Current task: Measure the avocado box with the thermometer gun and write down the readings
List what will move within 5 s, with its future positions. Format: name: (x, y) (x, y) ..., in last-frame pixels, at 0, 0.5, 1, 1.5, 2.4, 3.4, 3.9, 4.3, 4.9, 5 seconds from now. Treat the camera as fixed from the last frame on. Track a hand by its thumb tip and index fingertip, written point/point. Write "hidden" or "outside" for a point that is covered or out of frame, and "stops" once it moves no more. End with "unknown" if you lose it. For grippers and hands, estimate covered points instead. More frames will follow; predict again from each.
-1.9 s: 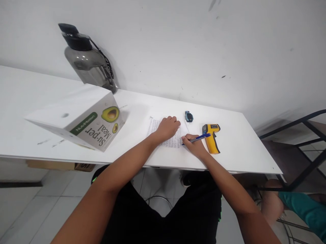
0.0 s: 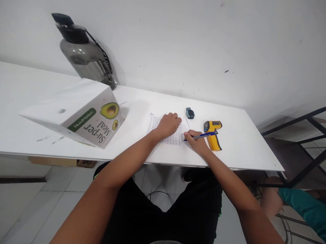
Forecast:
white avocado Super Meal box: (79, 114) (79, 114) (79, 114) (79, 114) (79, 114) (79, 114) (79, 114) (81, 116) (145, 172) (150, 174)
yellow thermometer gun: (212, 132) (212, 132) (212, 132) (212, 132) (212, 132) (213, 130) (212, 129) (229, 137) (203, 205) (200, 213)
blue pen: (200, 136) (200, 137) (201, 141) (188, 138) (162, 138) (167, 142) stops
left hand: (179, 123)/(179, 124) (179, 123)/(179, 124) (180, 123)/(179, 123) (180, 123)/(179, 123) (181, 120)/(180, 111) (166, 115)/(170, 107) (97, 146)/(31, 151) (108, 137)/(57, 124) (125, 186)/(119, 157) (131, 189)/(122, 157)
right hand: (184, 133)/(189, 141) (184, 132)/(187, 141) (185, 130)/(184, 133) (188, 130)/(187, 122) (183, 134)/(186, 116) (207, 133)/(214, 129) (206, 136)/(213, 130) (222, 144)/(224, 135) (195, 236)/(191, 211) (195, 242)/(188, 212)

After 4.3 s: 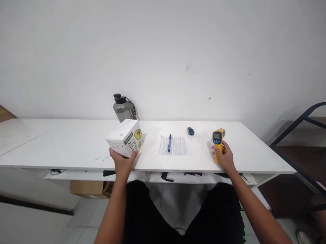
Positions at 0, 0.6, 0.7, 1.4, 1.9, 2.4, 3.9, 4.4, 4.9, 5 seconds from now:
white avocado Super Meal box: (125, 138) (160, 164) (163, 165) (163, 168) (162, 171) (163, 171) (145, 163) (129, 147) (130, 144) (130, 144)
yellow thermometer gun: (218, 141) (195, 178) (194, 182) (192, 186) (191, 189) (191, 190) (199, 170) (212, 145) stops
left hand: (137, 151)/(112, 145) (149, 171)/(144, 159) (152, 173)/(146, 160) (155, 186)/(144, 165) (155, 188)/(143, 166) (155, 190)/(143, 167) (145, 176)/(129, 165) (142, 159)/(120, 155) stops
right hand: (215, 147)/(218, 142) (194, 202)/(190, 188) (194, 206)/(189, 188) (195, 212)/(187, 191) (197, 217)/(185, 190) (197, 217)/(184, 190) (196, 188)/(196, 176) (203, 151)/(206, 151) stops

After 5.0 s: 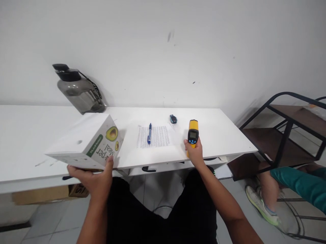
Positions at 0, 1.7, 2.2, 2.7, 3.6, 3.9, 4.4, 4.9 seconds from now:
white avocado Super Meal box: (89, 142) (88, 145) (89, 145) (92, 138) (92, 134) stops
yellow thermometer gun: (193, 134) (189, 123) (187, 125) (190, 128) stops
blue pen: (150, 134) (150, 134) (150, 134) (150, 134) (182, 136) (175, 130) stops
left hand: (114, 160)/(73, 160) (113, 159)/(76, 158) (114, 158)/(74, 159) (114, 152)/(77, 153) (171, 132)/(165, 119) (169, 135)/(164, 122) unknown
right hand: (184, 140)/(188, 139) (185, 129)/(190, 125) (184, 130)/(191, 127) (171, 131)/(168, 124) (173, 133)/(173, 137) (167, 135)/(167, 142) (167, 136)/(170, 143) (167, 137)/(170, 144)

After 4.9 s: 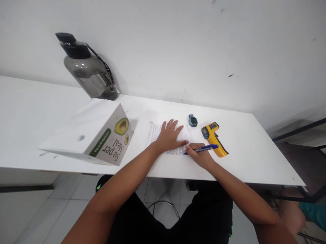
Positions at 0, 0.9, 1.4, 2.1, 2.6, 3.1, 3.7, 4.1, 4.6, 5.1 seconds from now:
blue pen: (202, 149) (201, 148) (202, 148) (202, 149) (205, 147) (196, 146) (185, 134) (185, 137) (180, 131) (172, 125)
left hand: (187, 142)/(182, 126) (187, 142)/(182, 127) (187, 142)/(182, 127) (187, 142)/(182, 127) (188, 142)/(183, 126) (186, 139)/(182, 127) (180, 128)/(179, 125) (183, 134)/(181, 129) (178, 133)/(178, 127) (171, 127)/(170, 123)
right hand: (185, 146)/(187, 155) (185, 145)/(186, 154) (185, 145)/(187, 154) (186, 144)/(188, 154) (190, 141)/(190, 150) (190, 137)/(190, 131) (192, 136)/(190, 130) (190, 137)/(187, 132) (188, 137)/(186, 128) (189, 135)/(189, 127)

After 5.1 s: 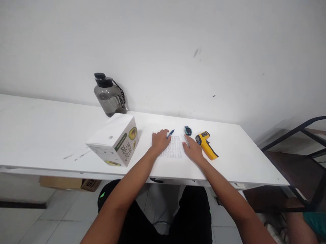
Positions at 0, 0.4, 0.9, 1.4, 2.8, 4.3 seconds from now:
blue pen: (171, 134) (170, 134) (168, 143) (168, 147) stops
paper sheet with written readings: (171, 148) (171, 148) (171, 160) (171, 169) (173, 178) (173, 178)
left hand: (170, 136)/(169, 132) (170, 136)/(169, 133) (168, 145)/(162, 134) (167, 151)/(163, 139) (168, 151)/(166, 143) (168, 151)/(166, 144)
right hand: (185, 142)/(185, 135) (184, 144)/(181, 137) (183, 151)/(182, 144) (181, 159)/(185, 147) stops

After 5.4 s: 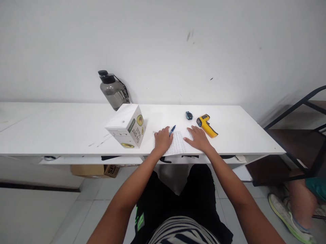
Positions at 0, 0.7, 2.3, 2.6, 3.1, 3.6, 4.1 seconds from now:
white avocado Super Meal box: (126, 126) (126, 126) (126, 126) (122, 126) (141, 163) (141, 164) (142, 165)
yellow thermometer gun: (205, 124) (205, 124) (203, 123) (202, 124) (184, 192) (182, 196) hidden
blue pen: (172, 130) (172, 130) (169, 138) stops
left hand: (172, 134)/(169, 128) (172, 133)/(169, 128) (157, 138)/(143, 127) (130, 133)/(104, 130) (134, 176)/(116, 157) (138, 187)/(117, 163) (139, 190)/(117, 165)
right hand: (184, 138)/(188, 128) (184, 138)/(188, 129) (203, 129)/(206, 123) (206, 132)/(205, 126) (195, 211)/(183, 169) (186, 211)/(182, 183) unknown

